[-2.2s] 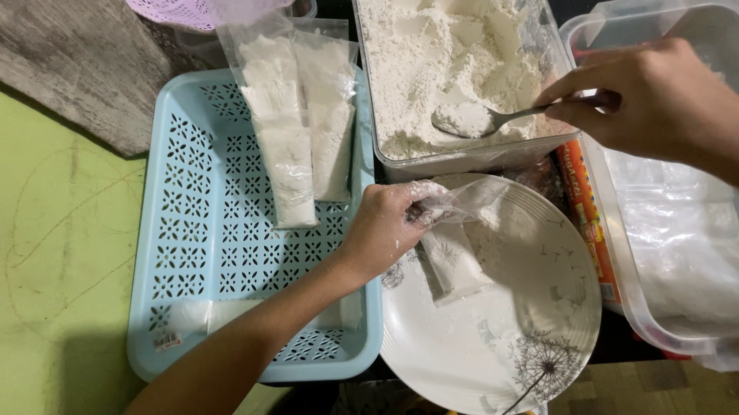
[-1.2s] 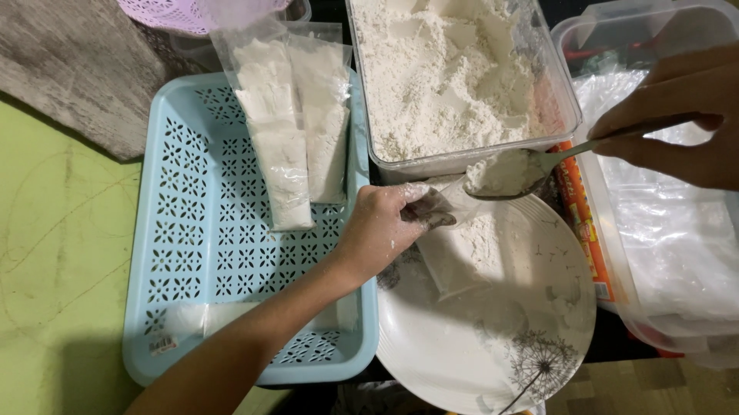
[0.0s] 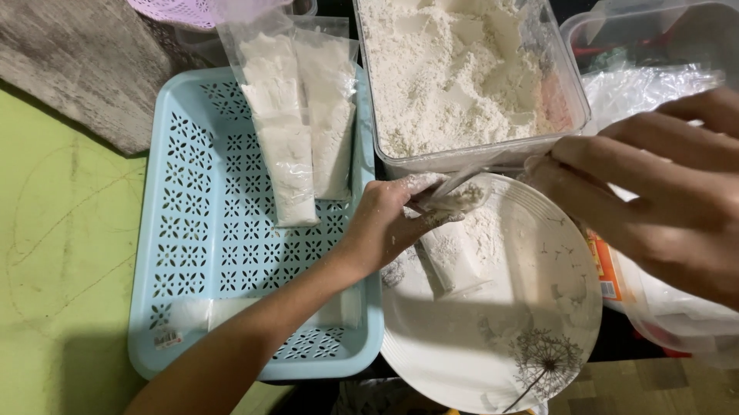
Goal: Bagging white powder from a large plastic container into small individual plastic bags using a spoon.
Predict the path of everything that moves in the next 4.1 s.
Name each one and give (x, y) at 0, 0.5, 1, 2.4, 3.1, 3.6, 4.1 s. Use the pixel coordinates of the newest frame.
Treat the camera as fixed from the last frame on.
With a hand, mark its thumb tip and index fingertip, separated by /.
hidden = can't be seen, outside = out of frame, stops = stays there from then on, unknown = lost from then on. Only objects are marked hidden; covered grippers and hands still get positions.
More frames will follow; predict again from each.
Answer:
metal spoon: (491, 165) (522, 63) (498, 112) (566, 154) (494, 162) (482, 180) (520, 125)
left hand: (449, 220)/(453, 199) (446, 215)/(438, 195) (449, 214)/(446, 191) (454, 216)/(447, 186) (454, 220)/(446, 189) (451, 213)/(438, 206) (442, 214)/(440, 196)
right hand: (556, 174)/(550, 162) (555, 43)/(539, 51) (520, 108)/(512, 105) (587, 147)/(578, 135) (526, 144)/(522, 145) (512, 201)/(523, 179) (556, 147)/(555, 130)

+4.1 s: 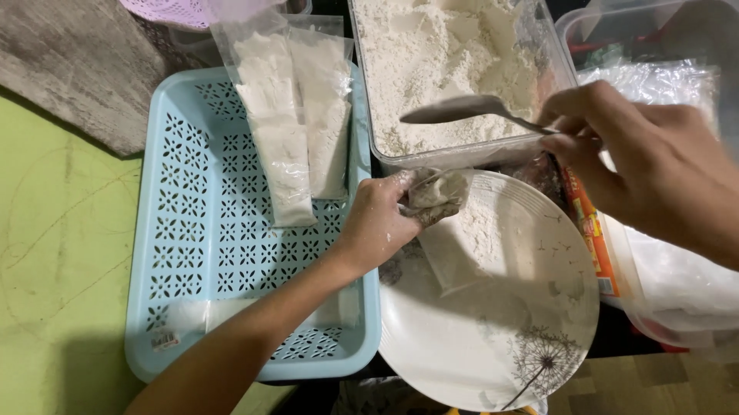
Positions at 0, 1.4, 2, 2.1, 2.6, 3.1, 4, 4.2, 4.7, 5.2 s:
metal spoon: (516, 120) (515, 135) (532, 118) (514, 128) (489, 116) (532, 120) (485, 135) (530, 98) (518, 106) (505, 113)
small clear plastic bag with white powder: (445, 234) (461, 228) (474, 213) (474, 213) (475, 196) (479, 186) (464, 197) (456, 186) (301, 101) (327, 144)
left hand: (439, 211)/(437, 193) (461, 227)/(455, 199) (459, 232)/(452, 226) (462, 237)/(459, 220) (448, 240)/(455, 216) (472, 250)/(461, 180) (450, 238)/(458, 217) (458, 227)/(450, 199) (319, 118)/(308, 108) (332, 147)/(319, 124)
right hand: (552, 142)/(551, 124) (504, 177)/(512, 167) (525, 172)/(533, 155) (521, 166)/(525, 153) (494, 189)/(490, 169) (501, 195)/(498, 174) (484, 185)/(476, 179) (512, 153)/(502, 120) (506, 143)/(492, 110) (499, 157)/(486, 126)

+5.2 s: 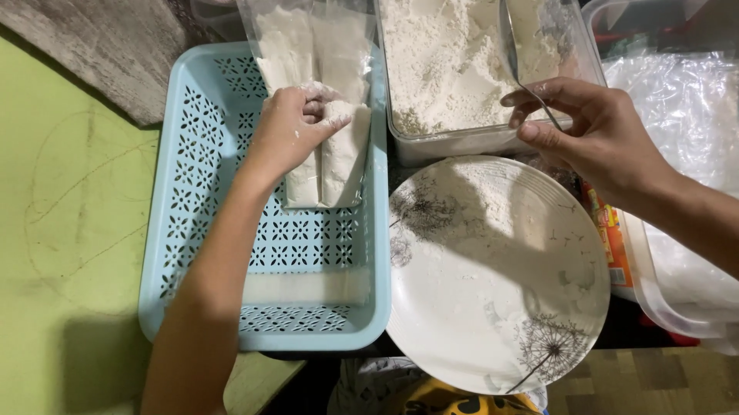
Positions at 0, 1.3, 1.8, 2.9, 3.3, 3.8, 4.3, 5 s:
metal spoon: (529, 90) (623, 86) (670, 83) (691, 61) (727, 51) (499, 191) (489, 240) (513, 213)
small empty clear plastic bag: hidden hidden hidden hidden (700, 71) (452, 168) (453, 202) (447, 226)
left hand: (351, 122)/(338, 100) (447, 239)/(478, 220) (446, 246)/(458, 231) (445, 247)/(471, 224) (450, 249)/(475, 228) (448, 220)/(477, 210) (449, 167)/(470, 181) (452, 191)/(467, 184)
right hand: (521, 134)/(508, 105) (639, 105)/(639, 102) (656, 116)/(702, 93) (672, 97)/(690, 62) (683, 85)/(687, 68) (514, 197)/(491, 170) (494, 229)/(472, 229) (505, 207)/(487, 205)

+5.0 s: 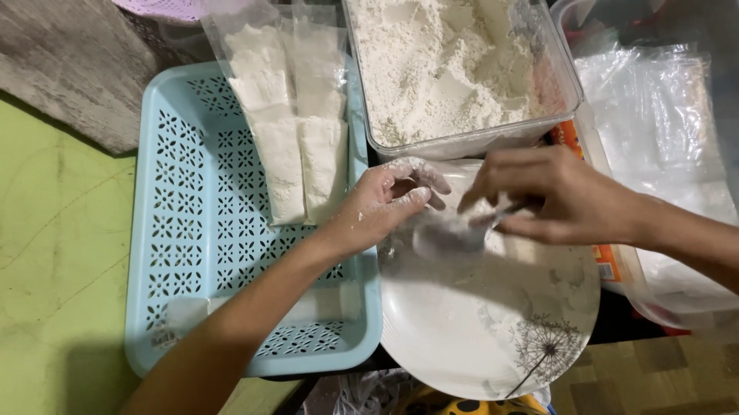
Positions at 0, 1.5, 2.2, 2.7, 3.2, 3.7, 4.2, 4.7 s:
metal spoon: (494, 219) (508, 139) (485, 185) (482, 196) (477, 197) (484, 189) (476, 228) (477, 224)
small empty clear plastic bag: (430, 236) (454, 269) (453, 268) (453, 275) (456, 279) (417, 283) (456, 271) (458, 276)
left hand: (431, 201)/(447, 192) (450, 212)/(450, 174) (443, 218)/(450, 205) (427, 231)/(442, 220) (442, 236)/(461, 217) (441, 223)/(454, 203) (470, 227)/(445, 235) (463, 223)/(436, 231)
right hand: (486, 213)/(468, 212) (480, 178)/(483, 174) (482, 197)/(477, 163) (485, 203)/(467, 195) (473, 217)/(465, 196) (489, 196)/(471, 178) (482, 230)/(462, 195) (482, 218)/(461, 202)

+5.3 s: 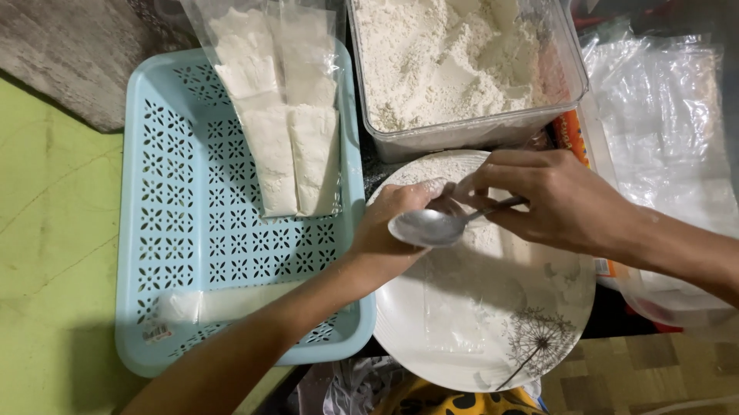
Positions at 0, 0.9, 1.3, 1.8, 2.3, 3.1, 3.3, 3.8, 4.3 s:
metal spoon: (478, 214) (483, 194) (488, 189) (482, 190) (458, 188) (439, 96) (465, 84) (464, 69) (490, 75)
small empty clear plastic bag: (453, 274) (439, 251) (441, 254) (433, 247) (433, 251) (433, 241) (434, 243) (433, 249) (436, 255)
left hand: (448, 221)/(432, 229) (452, 187)/(457, 167) (452, 190)/(458, 171) (448, 189)/(438, 188) (450, 194)/(452, 196) (446, 197)/(451, 181) (440, 200)/(446, 186) (442, 192)/(447, 182) (446, 178)/(449, 169)
right hand: (478, 203)/(457, 195) (494, 185)/(464, 169) (501, 182)/(476, 168) (497, 179)/(481, 170) (463, 198)/(441, 177) (462, 78)/(440, 91) (502, 62)/(475, 73) (484, 51)/(476, 57) (511, 69)/(511, 62)

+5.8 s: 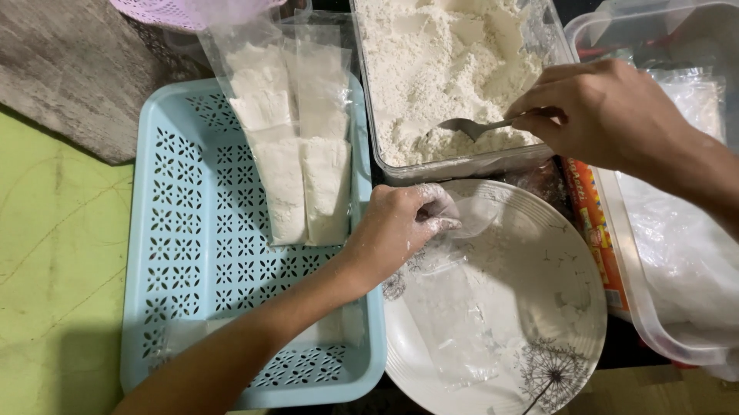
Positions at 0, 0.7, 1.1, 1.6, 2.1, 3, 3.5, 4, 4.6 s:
metal spoon: (500, 124) (519, 121) (565, 148) (578, 159) (580, 155) stops
left hand: (437, 223)/(451, 219) (443, 221)/(452, 211) (435, 218)/(436, 213) (434, 220)/(449, 199) (435, 219)/(442, 207) (441, 212)/(435, 213) (429, 214)/(448, 203) (428, 213)/(449, 204) (435, 214)/(432, 217)
right hand: (519, 117)/(515, 113) (542, 122)/(539, 113) (581, 154)/(578, 138) (594, 159)/(583, 147) (595, 153)/(587, 141) (596, 159)/(589, 145) (600, 157)/(591, 143) (600, 155)/(590, 141) (589, 158)/(585, 146)

